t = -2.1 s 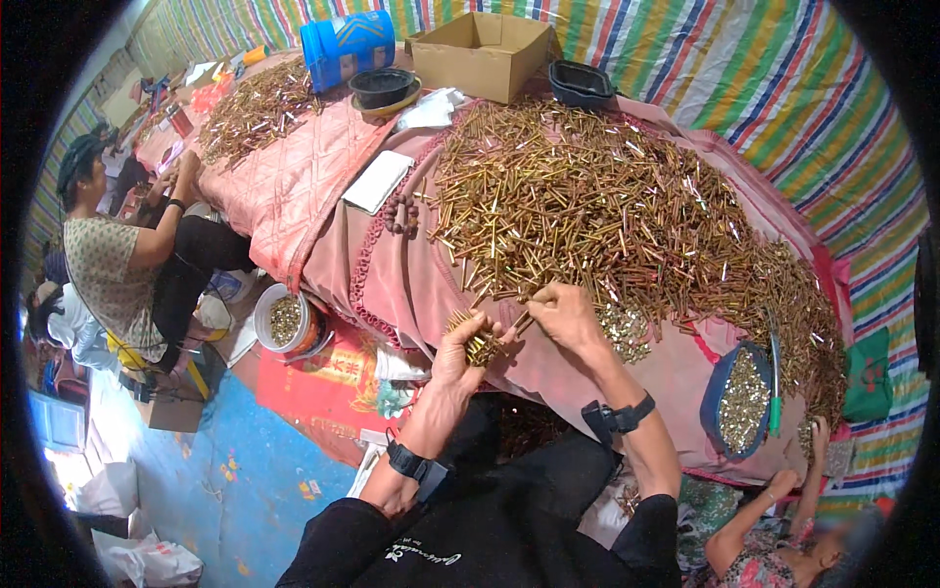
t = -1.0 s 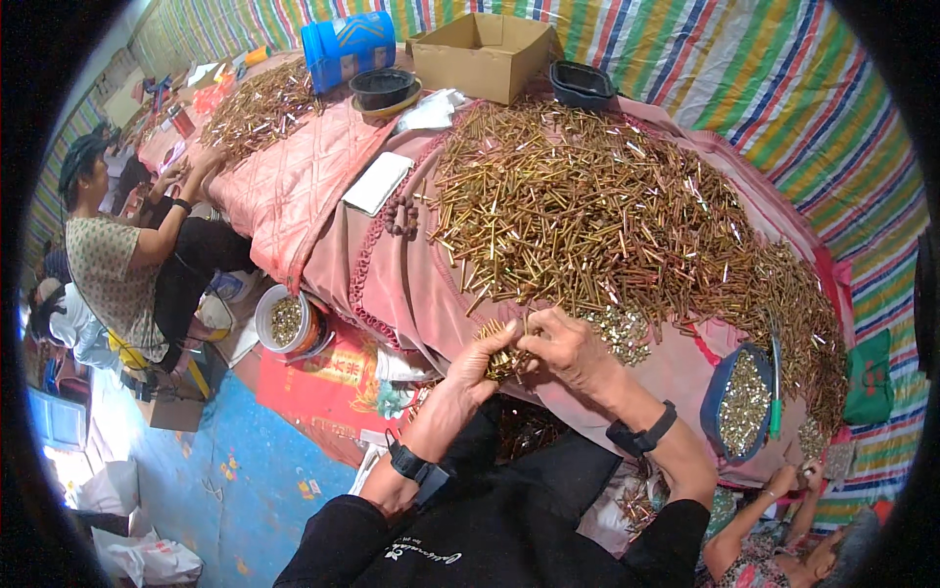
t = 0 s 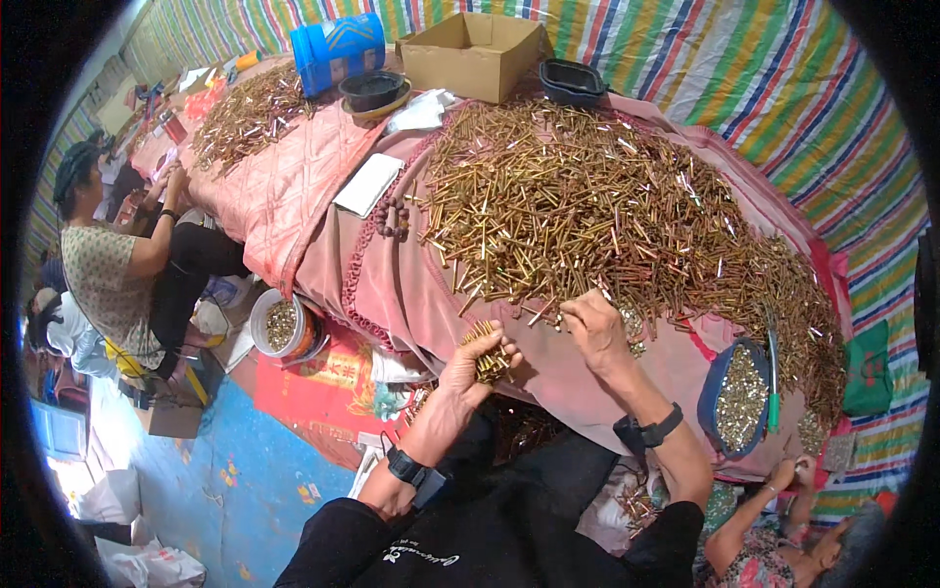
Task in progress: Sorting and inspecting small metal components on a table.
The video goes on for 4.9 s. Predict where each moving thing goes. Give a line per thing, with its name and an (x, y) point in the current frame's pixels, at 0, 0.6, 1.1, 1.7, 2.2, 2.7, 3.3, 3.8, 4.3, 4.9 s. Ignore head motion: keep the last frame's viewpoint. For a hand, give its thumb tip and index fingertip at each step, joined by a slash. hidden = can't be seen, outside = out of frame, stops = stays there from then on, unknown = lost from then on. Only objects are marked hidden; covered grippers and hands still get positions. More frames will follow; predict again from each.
bundle of brass tubes: (488, 354) (486, 349) (494, 349) (507, 338) (524, 337) (539, 340) (559, 363) stops
brass tube: hidden (529, 311) (544, 312) (551, 370) hidden hidden hidden hidden hidden hidden
left hand: (495, 332)/(498, 328) (490, 324)/(493, 328) (499, 319)/(513, 326) (518, 316)/(517, 312) (536, 322)/(537, 309) (561, 326)/(552, 324) (573, 367)/(569, 345) (575, 377)/(574, 365) (582, 373)/(574, 361) (574, 376)/(571, 360)
right hand: (569, 316)/(565, 307) (533, 320)/(545, 320) (546, 325)/(555, 331) (543, 372)/(542, 372) (548, 356)/(545, 363) (583, 372)/(580, 382) (584, 318)/(590, 305) (591, 313)/(596, 308) (575, 313)/(576, 309) (552, 304)/(561, 302)

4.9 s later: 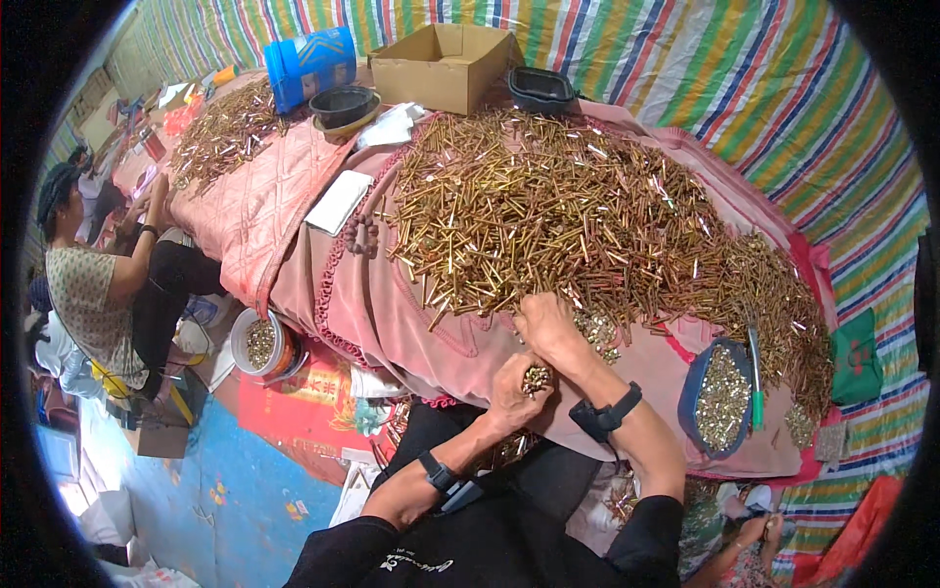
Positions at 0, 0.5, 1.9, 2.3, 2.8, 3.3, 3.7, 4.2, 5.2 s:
bundle of brass tubes: (536, 379) (525, 364) (536, 373) (528, 361) (514, 352) (520, 353) (516, 357) (524, 355) (516, 353)
brass tube: hidden hidden hidden (560, 286) (575, 313) (573, 329) (552, 351) hidden hidden
left hand: (548, 386)/(543, 369) (548, 369)/(528, 341) (552, 381)/(548, 367) (546, 369)/(544, 358) (540, 349)/(534, 344) (533, 338)/(537, 337) (532, 331)/(540, 335) (533, 339)/(534, 332) (526, 339)/(531, 334)
right hand: (523, 315)/(532, 312) (552, 357)/(544, 347) (542, 295)/(556, 297) (552, 302)/(564, 306) (556, 312)/(560, 310) (552, 322)/(556, 317) (540, 348)/(545, 336) (565, 338)/(550, 322) (535, 363)/(549, 342)

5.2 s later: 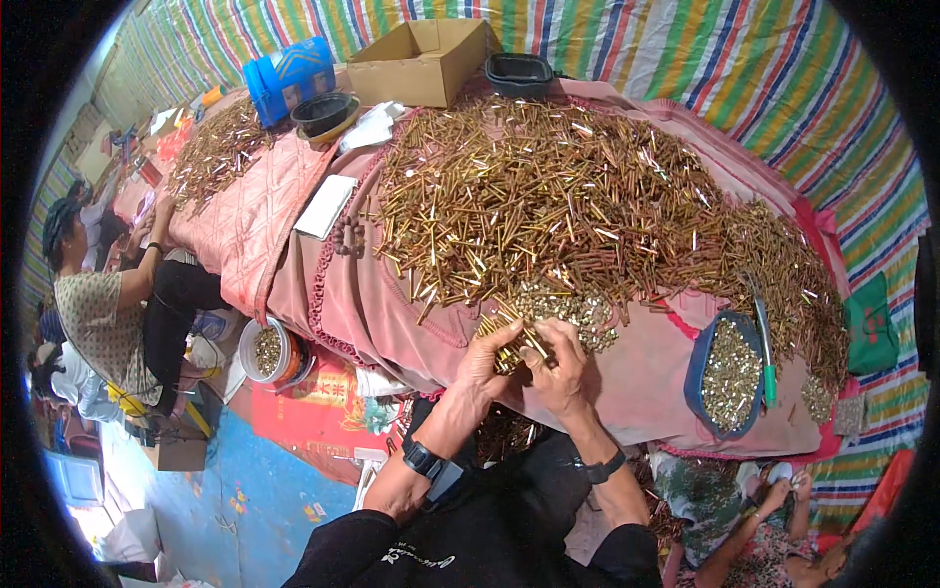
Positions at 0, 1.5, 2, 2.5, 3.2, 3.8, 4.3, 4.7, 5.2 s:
bundle of brass tubes: (508, 340) (523, 348) (525, 349) (528, 352) (538, 358) (531, 350) (524, 346) (512, 342) (512, 343)
left hand: (518, 325)/(524, 320) (541, 340)/(536, 328) (544, 345)/(543, 335) (546, 348)/(545, 333) (555, 358)/(547, 327) (545, 355)/(550, 328) (531, 329)/(539, 323) (522, 324)/(532, 321) (521, 329)/(529, 323)
right hand: (527, 349)/(540, 326) (496, 305)/(517, 310) (502, 317)/(496, 308) (545, 301)/(548, 303) (529, 337)/(529, 334) (537, 308)/(537, 308) (555, 314)/(553, 302) (556, 358)/(540, 347) (570, 308)/(562, 296)

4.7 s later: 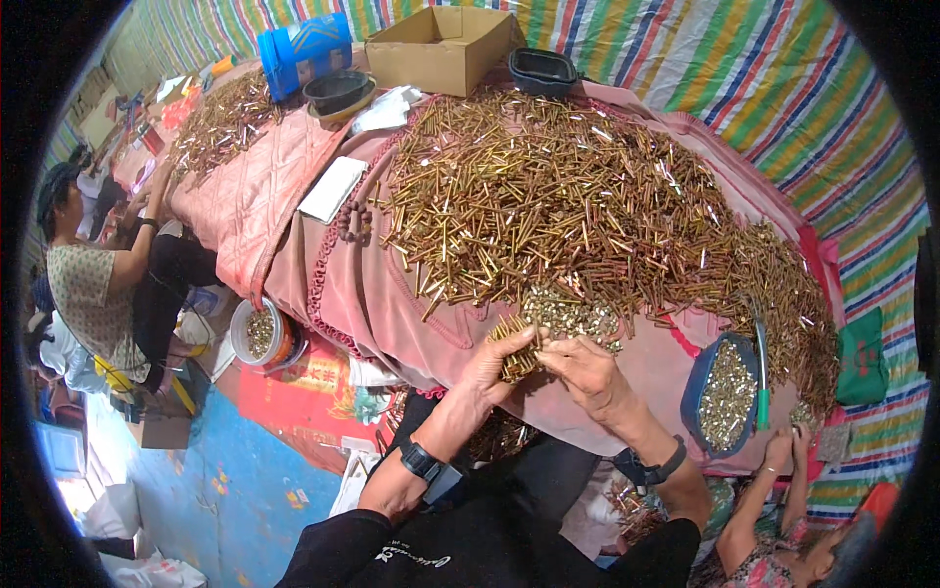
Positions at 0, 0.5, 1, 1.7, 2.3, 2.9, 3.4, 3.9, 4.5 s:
left hand: (528, 329)/(537, 327) (526, 335)/(535, 329) (524, 333)/(539, 326) (529, 337)/(533, 327) (530, 345)/(513, 316) (532, 346)/(521, 329) (538, 357)/(528, 337) (545, 363)/(536, 336) (544, 364)/(542, 336)
right hand: (561, 368)/(547, 356) (579, 319)/(572, 305) (568, 313)/(556, 306) (561, 324)/(557, 312) (535, 335)/(526, 321) (553, 378)/(569, 372) (547, 363)/(551, 353) (555, 365)/(551, 350) (556, 370)/(550, 349)

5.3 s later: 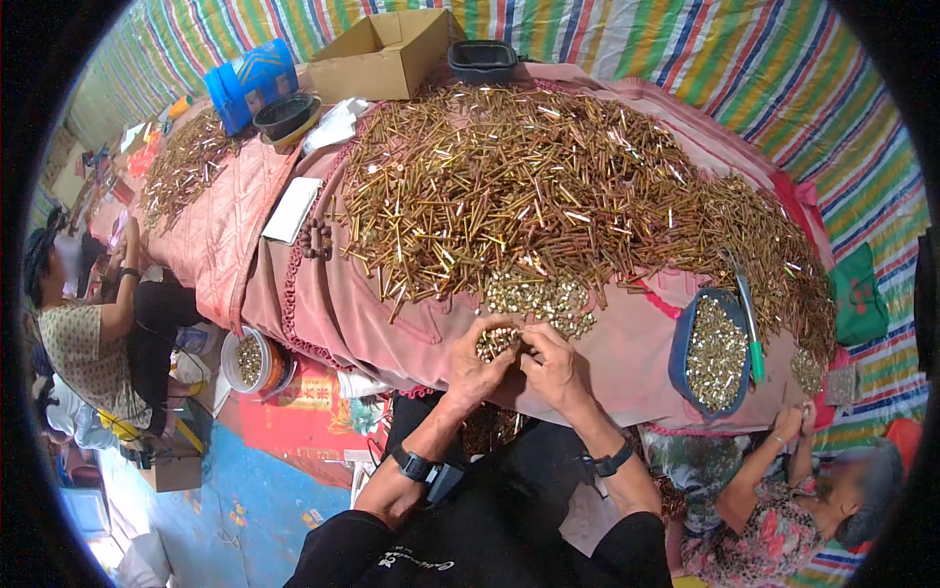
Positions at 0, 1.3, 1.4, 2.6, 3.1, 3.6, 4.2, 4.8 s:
bundle of brass tubes: (498, 344) (491, 346) (492, 346) (500, 349) (504, 350) (506, 348) (490, 353) (513, 358)
left hand: (512, 350)/(507, 324) (512, 350)/(509, 334) (513, 350)/(510, 333) (524, 347)/(519, 333) (524, 342)/(522, 330) (524, 345)/(522, 331) (504, 341)/(502, 332) (527, 346)/(525, 339)
right hand: (526, 355)/(523, 338) (527, 341)/(531, 330) (527, 341)/(531, 330) (596, 294)/(603, 293) (586, 293)/(589, 288) (538, 321)/(541, 299) (531, 334)/(533, 320) (542, 345)/(537, 328)

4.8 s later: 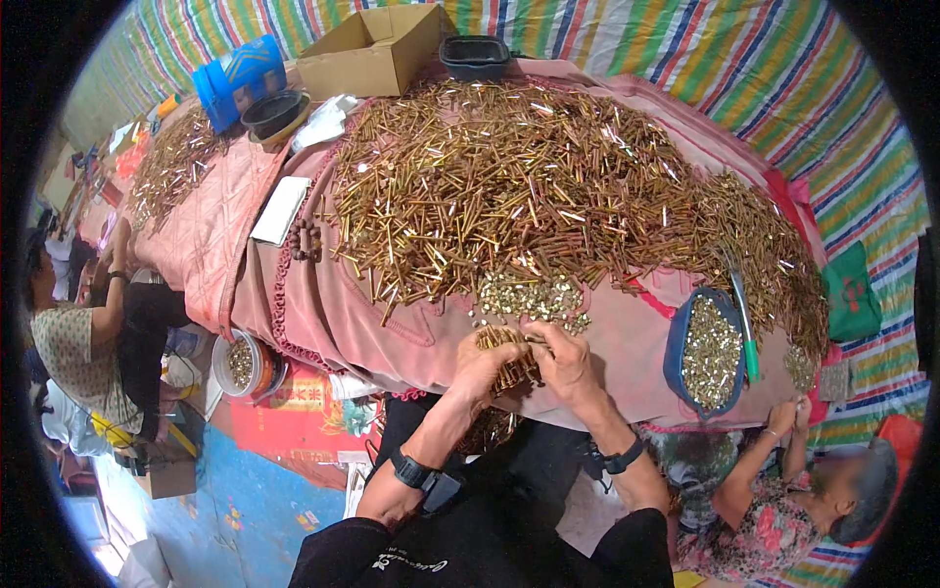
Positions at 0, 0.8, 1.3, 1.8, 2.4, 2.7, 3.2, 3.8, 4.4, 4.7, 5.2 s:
brass tube: hidden hidden hidden hidden hidden hidden hidden hidden (544, 341) (557, 339) (570, 355)
right hand: (537, 346)/(533, 328) (569, 339)/(570, 332) (559, 326)/(556, 321) (548, 335)/(540, 325) (539, 339)/(543, 328) (541, 343)/(542, 326) (539, 338)/(540, 332) (540, 345)/(539, 339) (534, 341)/(539, 337) (563, 323)/(563, 323) (559, 359)/(560, 362)

